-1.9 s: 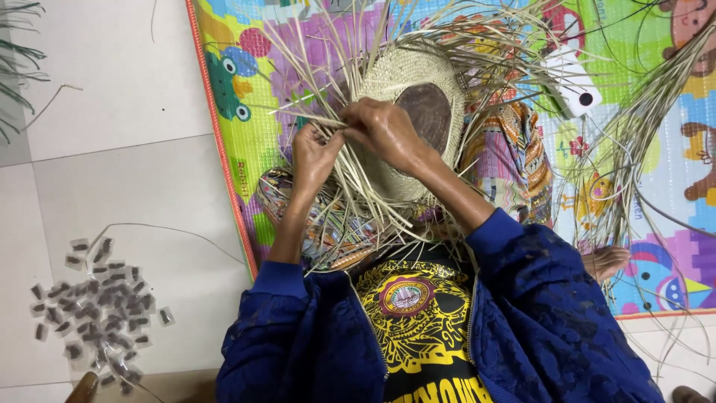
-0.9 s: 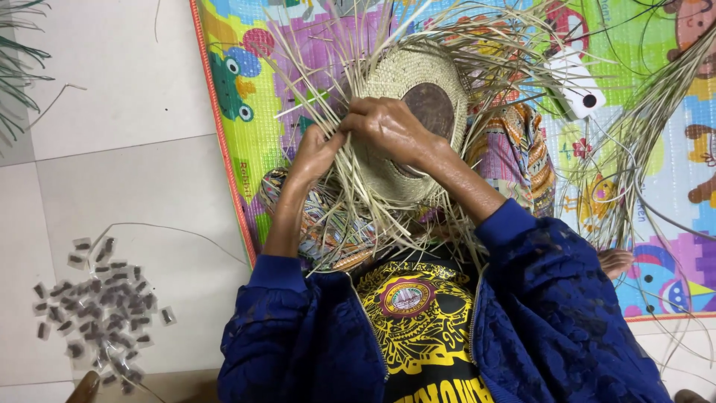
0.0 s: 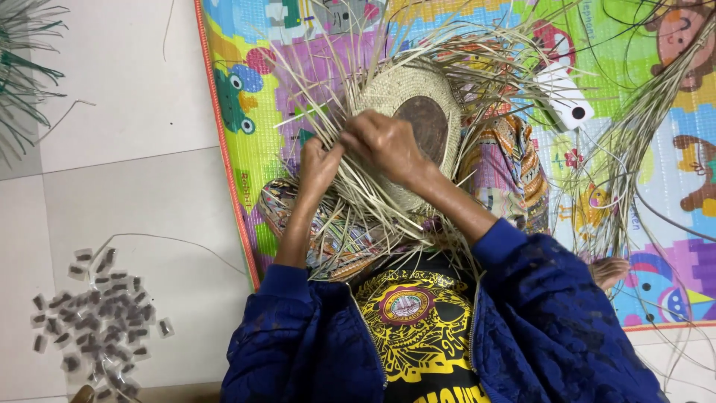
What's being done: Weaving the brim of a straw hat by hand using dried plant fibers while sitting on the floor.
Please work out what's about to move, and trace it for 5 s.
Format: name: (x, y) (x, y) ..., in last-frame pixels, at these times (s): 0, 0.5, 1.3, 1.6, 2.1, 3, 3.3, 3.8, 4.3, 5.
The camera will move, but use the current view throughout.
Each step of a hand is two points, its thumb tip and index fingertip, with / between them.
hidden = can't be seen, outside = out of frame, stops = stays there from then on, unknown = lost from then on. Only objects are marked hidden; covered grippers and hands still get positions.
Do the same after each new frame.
left hand: (340, 138)/(335, 157) (343, 139)/(335, 159) (347, 141)/(342, 135) (337, 147)/(331, 140) (332, 156)/(332, 154) (324, 152)/(326, 150) (328, 153)/(336, 150) (326, 150)/(325, 137) (330, 151)/(326, 142) (327, 150)/(321, 135)
right hand: (346, 135)/(352, 127) (371, 178)/(370, 177) (357, 151)/(358, 143) (303, 206)/(301, 203) (298, 221)/(284, 198) (341, 141)/(341, 139) (339, 140)/(343, 139) (363, 153)/(353, 142) (325, 149)/(334, 145) (341, 161)/(337, 158)

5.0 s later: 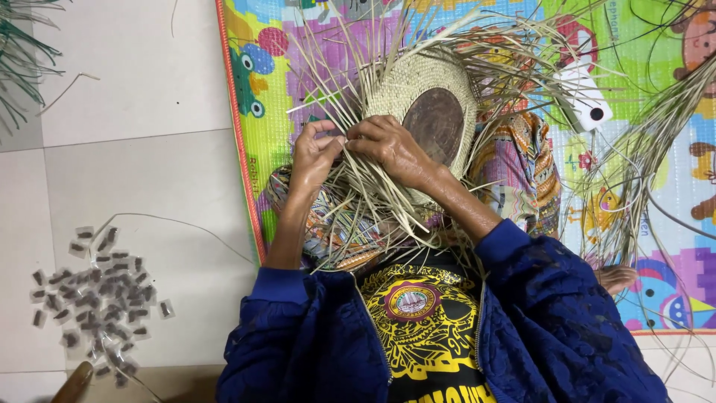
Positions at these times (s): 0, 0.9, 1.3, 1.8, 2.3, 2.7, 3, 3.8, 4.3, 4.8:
left hand: (339, 141)/(334, 124) (348, 138)/(343, 123) (344, 136)/(344, 128) (344, 134)/(349, 139) (342, 135)/(343, 128) (346, 137)/(348, 133) (346, 136)/(346, 126) (355, 129)/(349, 143) (350, 130)/(347, 140) (351, 129)/(342, 149)
right hand: (353, 152)/(350, 149) (352, 142)/(354, 133) (346, 126)/(351, 117) (354, 132)/(354, 133) (352, 136)/(357, 130) (354, 125)/(358, 122) (350, 118)/(354, 105) (350, 106)/(357, 99) (373, 142)/(370, 136) (365, 143)/(371, 141)

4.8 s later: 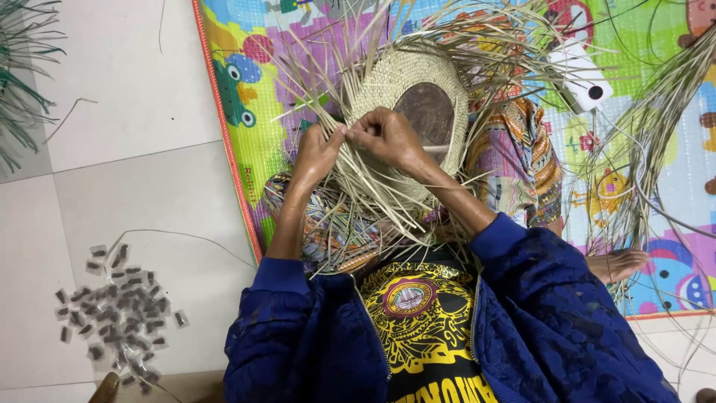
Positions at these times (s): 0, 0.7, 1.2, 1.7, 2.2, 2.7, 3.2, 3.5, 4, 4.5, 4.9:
left hand: (338, 129)/(331, 149) (343, 128)/(343, 137) (342, 136)/(341, 131) (344, 131)/(333, 136) (350, 132)/(336, 146) (338, 106)/(330, 118) (346, 126)/(333, 133) (348, 133)/(339, 137) (347, 129)/(342, 126) (336, 121)/(337, 126) (340, 120)/(341, 121)
right hand: (352, 141)/(358, 139) (350, 124)/(358, 115) (354, 138)/(351, 116) (356, 142)/(354, 132) (387, 101)/(351, 133) (349, 195)/(345, 185) (364, 133)/(364, 125) (352, 129)/(350, 124) (360, 126)/(356, 118) (337, 146)/(334, 133) (369, 116)/(363, 108)

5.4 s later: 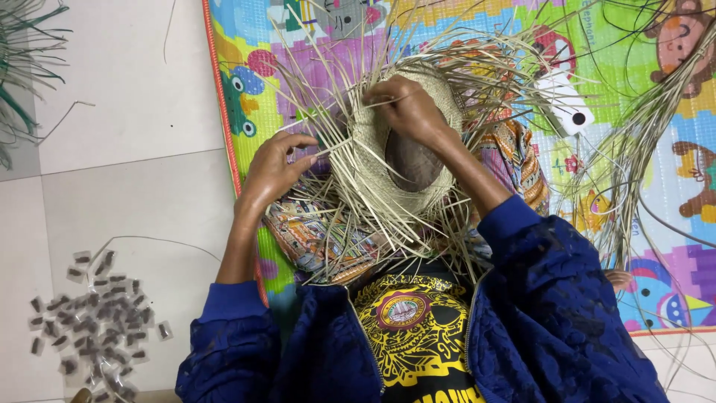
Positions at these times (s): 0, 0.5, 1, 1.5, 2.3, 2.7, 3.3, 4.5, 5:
left hand: (315, 161)/(314, 147) (307, 162)/(309, 155) (327, 155)/(327, 158) (335, 150)/(327, 166) (335, 149)/(334, 157) (341, 154)/(337, 159) (329, 153)/(331, 144) (331, 148)/(334, 157) (338, 151)/(333, 159)
right hand: (386, 106)/(366, 103) (542, 47)/(534, 25) (416, 120)/(403, 122) (351, 150)/(349, 141) (347, 164)/(349, 160) (338, 138)/(338, 136) (336, 148)/(337, 130) (338, 143)/(344, 134) (342, 133)/(344, 132)

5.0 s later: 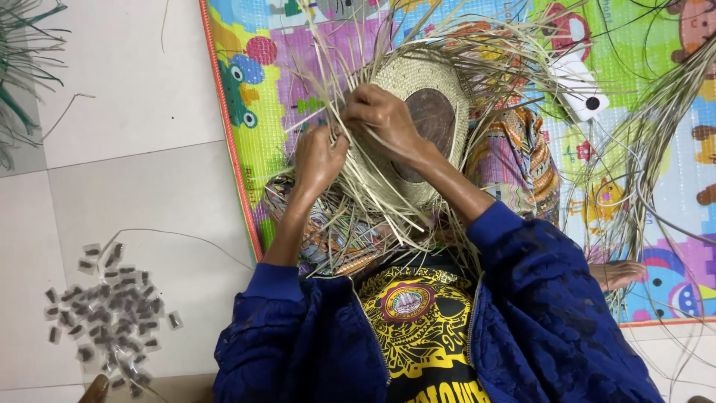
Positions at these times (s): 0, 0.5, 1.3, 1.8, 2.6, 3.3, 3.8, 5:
left hand: (341, 138)/(336, 147) (341, 132)/(334, 143) (340, 129)/(338, 141) (355, 134)/(334, 142) (333, 142)/(331, 149) (334, 145)/(337, 148) (327, 142)/(334, 140) (334, 143)/(330, 136)
right hand: (345, 119)/(347, 119) (348, 134)/(351, 128) (347, 122)/(353, 115) (353, 156)/(342, 152) (358, 158)/(350, 153) (352, 143)/(344, 136) (345, 139)/(341, 138) (336, 142)/(331, 130)

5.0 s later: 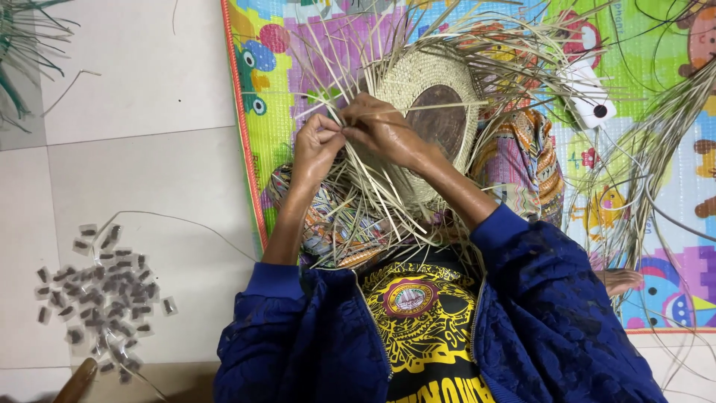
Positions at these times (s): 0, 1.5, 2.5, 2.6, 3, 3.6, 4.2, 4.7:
right hand: (345, 134)/(342, 121) (342, 126)/(350, 119) (342, 117)/(346, 114) (342, 113)/(345, 112) (363, 149)/(362, 148) (354, 128)/(352, 119) (352, 122)/(355, 117) (356, 82)/(354, 86)

